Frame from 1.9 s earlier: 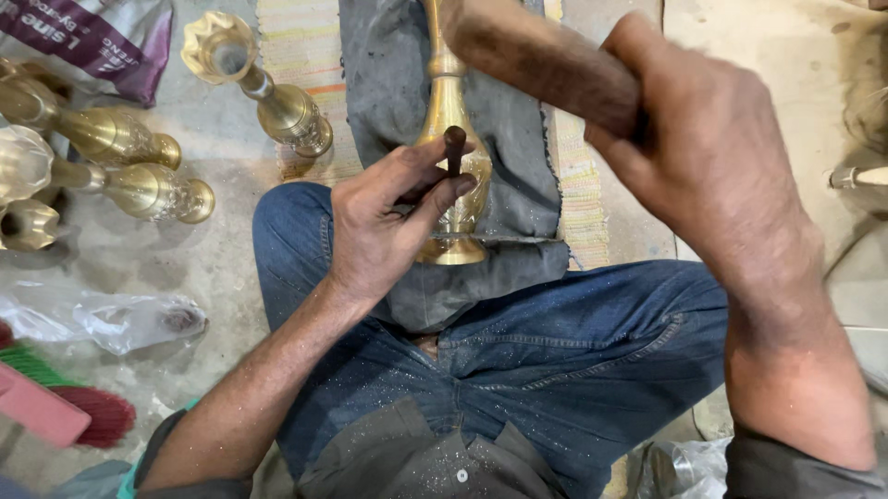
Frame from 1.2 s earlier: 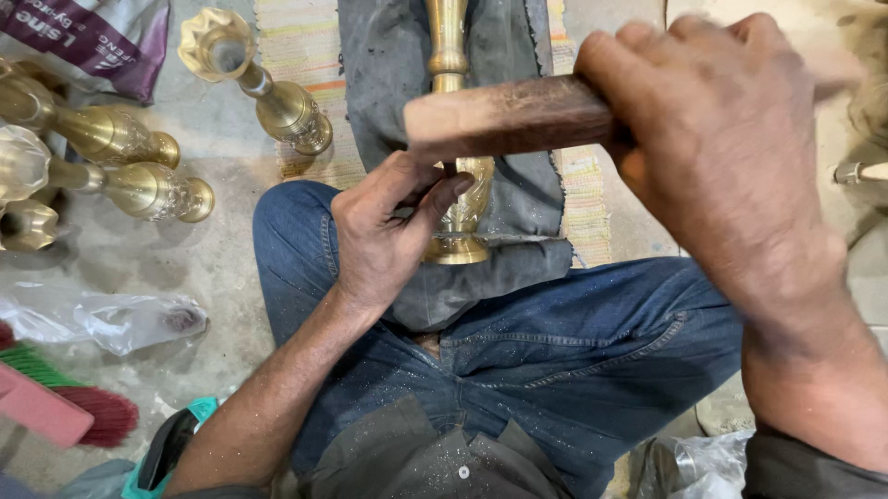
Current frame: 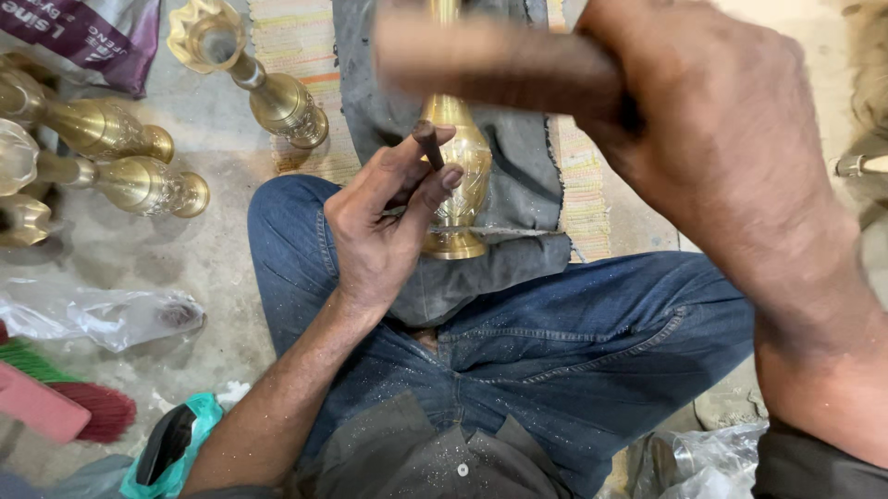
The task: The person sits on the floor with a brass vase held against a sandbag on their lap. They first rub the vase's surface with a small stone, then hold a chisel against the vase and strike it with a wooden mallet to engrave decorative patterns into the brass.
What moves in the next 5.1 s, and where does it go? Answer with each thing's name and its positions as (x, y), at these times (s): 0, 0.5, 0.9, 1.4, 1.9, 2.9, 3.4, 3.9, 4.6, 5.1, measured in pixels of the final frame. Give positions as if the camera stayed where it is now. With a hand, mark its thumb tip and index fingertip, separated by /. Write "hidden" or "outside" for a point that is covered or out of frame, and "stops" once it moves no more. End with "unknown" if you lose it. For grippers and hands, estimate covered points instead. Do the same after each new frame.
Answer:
wooden mallet stick: (590, 76) (588, 71) (575, 86) (603, 96) (602, 100) (571, 91) (558, 86) (582, 95) (582, 95) (556, 97)
small metal chisel: (434, 155) (431, 158) (431, 161) (437, 176) (431, 174) (425, 172) (419, 169) (424, 177) (422, 177) (417, 176)
left hand: (452, 178)/(434, 142) (450, 176)/(431, 146) (453, 182)/(437, 147) (453, 182)/(433, 163) (449, 183)/(431, 162) (449, 184)/(429, 171) (441, 183)/(422, 165) (444, 189)/(421, 186) (444, 184)/(422, 170) (438, 187)/(419, 171)
right hand: (594, 92)/(611, 71) (577, 98)/(596, 62) (568, 97)/(586, 67) (591, 96)/(592, 73) (579, 104)/(591, 70) (575, 102)/(579, 73) (564, 101)/(575, 72) (598, 86)/(584, 84) (586, 91)/(571, 62) (583, 99)/(568, 75)

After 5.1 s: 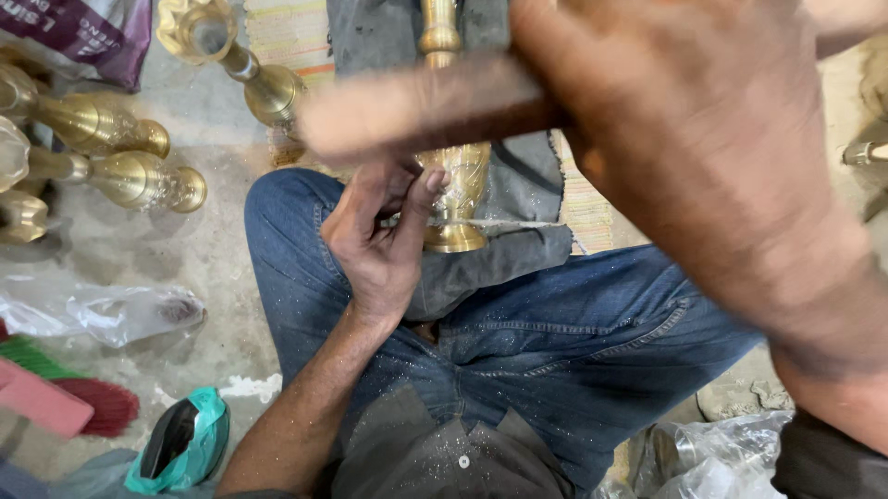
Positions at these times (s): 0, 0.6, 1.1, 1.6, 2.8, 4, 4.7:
wooden mallet stick: (555, 83) (579, 85) (571, 84) (540, 75) (607, 65) (619, 126) (540, 83)
small metal chisel: (413, 168) (418, 172) (415, 174) (413, 169) (354, 162) (442, 181) (417, 121)
left hand: (435, 179)/(415, 163) (439, 180)/(416, 181) (436, 176)/(415, 172) (438, 181)/(416, 174) (392, 171)/(374, 149) (470, 192)/(461, 159) (438, 138)/(420, 98)
right hand: (584, 84)/(568, 59) (574, 72)/(561, 49) (579, 67)/(571, 42) (572, 99)/(555, 52) (613, 91)/(628, 55) (613, 132)/(623, 100) (509, 117)/(538, 80)

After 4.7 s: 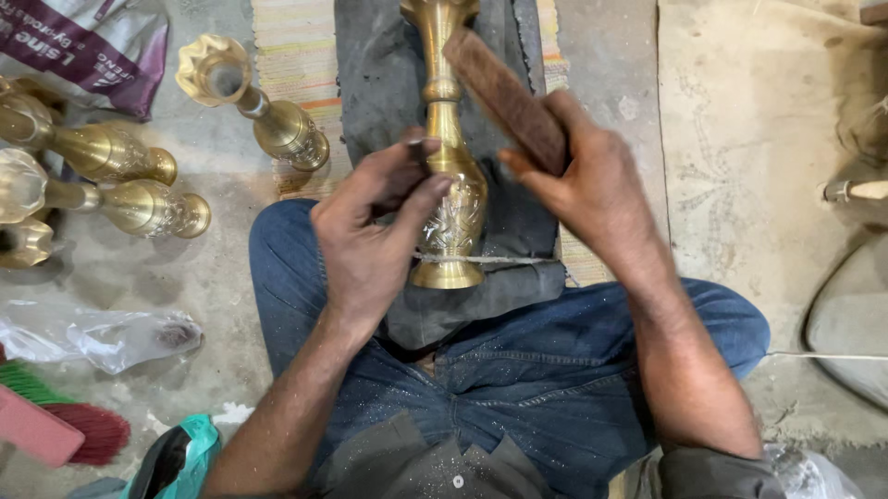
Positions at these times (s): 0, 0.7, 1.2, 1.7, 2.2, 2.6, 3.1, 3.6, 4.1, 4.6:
wooden mallet stick: (534, 128) (556, 110) (625, 66) (605, 70) (566, 90) (592, 79) (612, 63) (591, 84) (560, 107) (613, 49)
small metal chisel: (420, 164) (456, 174) (461, 173) (453, 161) stops
left hand: (439, 179)/(423, 142) (464, 201)/(454, 159) (469, 202)/(463, 159) (464, 192)/(457, 144) (468, 196)/(461, 154) (466, 197)/(462, 150) (466, 195)/(459, 147) (468, 192)/(461, 145) (468, 194)/(463, 146) (465, 188)/(452, 144)
right hand: (506, 157)/(533, 124) (543, 132)/(545, 87) (566, 116)/(591, 99) (579, 92)/(599, 51) (553, 110)/(579, 73) (546, 124)/(580, 98) (593, 96)/(608, 70) (557, 120)/(579, 83) (556, 122)/(583, 96) (602, 91)/(617, 60)

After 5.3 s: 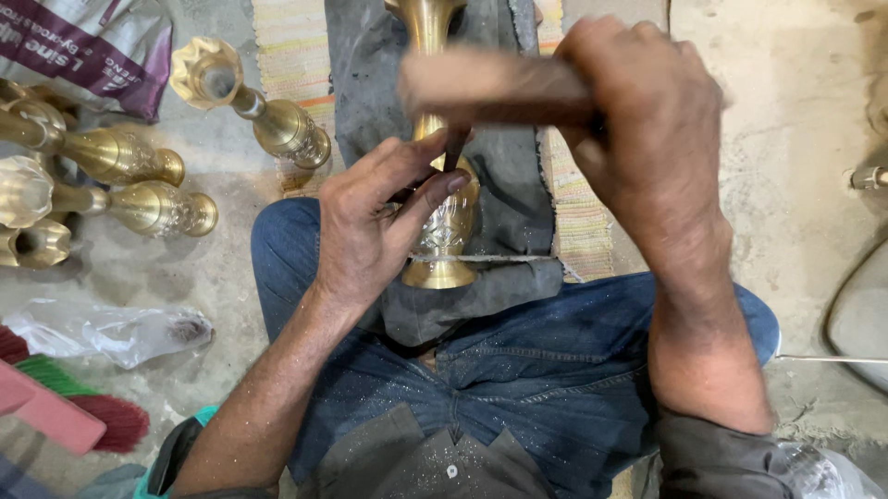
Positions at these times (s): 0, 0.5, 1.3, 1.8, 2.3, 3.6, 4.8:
wooden mallet stick: (555, 91) (571, 71) (608, 54) (558, 95) (590, 43) (570, 84) (567, 77)
left hand: (458, 186)/(451, 140) (455, 186)/(448, 139) (457, 181)/(445, 134) (456, 184)/(447, 139) (458, 178)/(442, 124) (454, 178)/(442, 132) (466, 169)/(451, 121)
right hand: (548, 98)/(574, 59) (555, 112)/(574, 68) (548, 100)/(575, 59) (543, 103)/(577, 70) (592, 65)/(627, 28) (569, 112)/(589, 81) (555, 92)/(588, 51)

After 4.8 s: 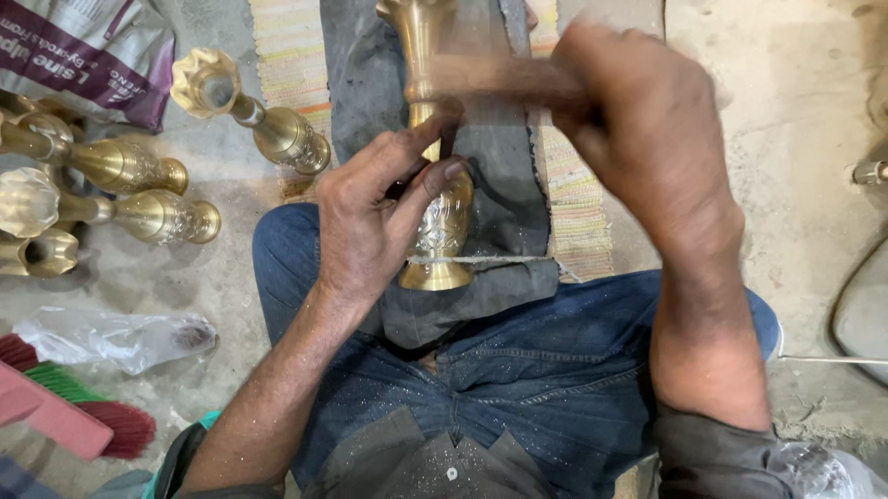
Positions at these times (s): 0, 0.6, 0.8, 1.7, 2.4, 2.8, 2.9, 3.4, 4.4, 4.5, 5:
wooden mallet stick: (555, 80) (555, 70) (563, 74) (551, 93) (553, 59) (490, 143) (480, 165) (507, 140) (564, 137) (567, 162) (547, 160)
small metal chisel: (447, 143) (422, 135) (434, 144) (439, 147) (376, 171) (373, 173) (371, 159) (422, 193) (448, 205) (448, 209) (460, 194)
engraved brass vase: (425, 116) (425, 116) (425, 116) (425, 116) (425, 116) (422, 155) (421, 161) (426, 133) stops
left hand: (458, 172)/(443, 126) (438, 168)/(434, 117) (445, 177)/(440, 124) (443, 180)/(443, 130) (392, 188)/(374, 146) (385, 182)/(376, 144) (375, 164)/(375, 127) (437, 213)/(424, 187) (455, 223)/(448, 191) (456, 224)/(447, 198) (462, 222)/(468, 181)
right hand: (543, 95)/(574, 54) (556, 94)/(572, 63) (565, 86)/(575, 51) (541, 103)/(568, 67) (531, 96)/(565, 56) (456, 183)/(484, 128) (447, 195)/(478, 144) (474, 170)/(514, 135) (557, 159)/(579, 133) (554, 158)/(572, 132) (548, 166)/(568, 142)

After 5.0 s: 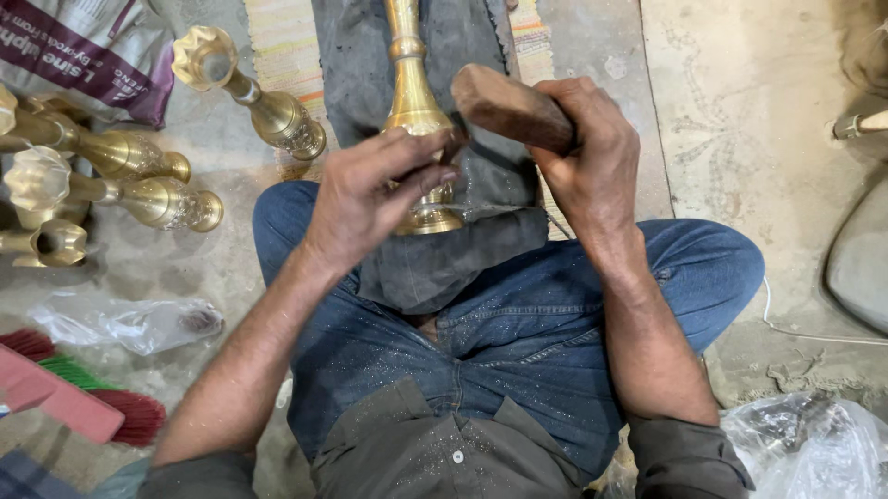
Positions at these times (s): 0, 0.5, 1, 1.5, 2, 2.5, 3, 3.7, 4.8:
wooden mallet stick: (527, 116) (555, 145) (589, 159) (617, 157) (579, 175) (618, 174) (558, 188) (502, 113) (517, 65)
small metal chisel: (447, 152) (462, 166) (480, 171) (471, 166) (475, 180) (472, 188) (467, 191) (339, 144) (355, 141)
left hand: (450, 181)/(453, 139) (465, 189)/(477, 144) (468, 194)/(487, 156) (464, 189)/(484, 149) (460, 205)/(487, 168) (452, 206)/(481, 175) (449, 211)/(477, 179) (350, 150)/(353, 133) (380, 152)/(367, 140)
right hand: (529, 124)/(545, 97) (569, 137)/(585, 117) (571, 139)/(588, 149) (581, 144)/(605, 134) (563, 141)/(583, 154) (567, 141)/(590, 148) (556, 150)/(575, 161) (473, 160)/(506, 127) (512, 101)/(524, 63)

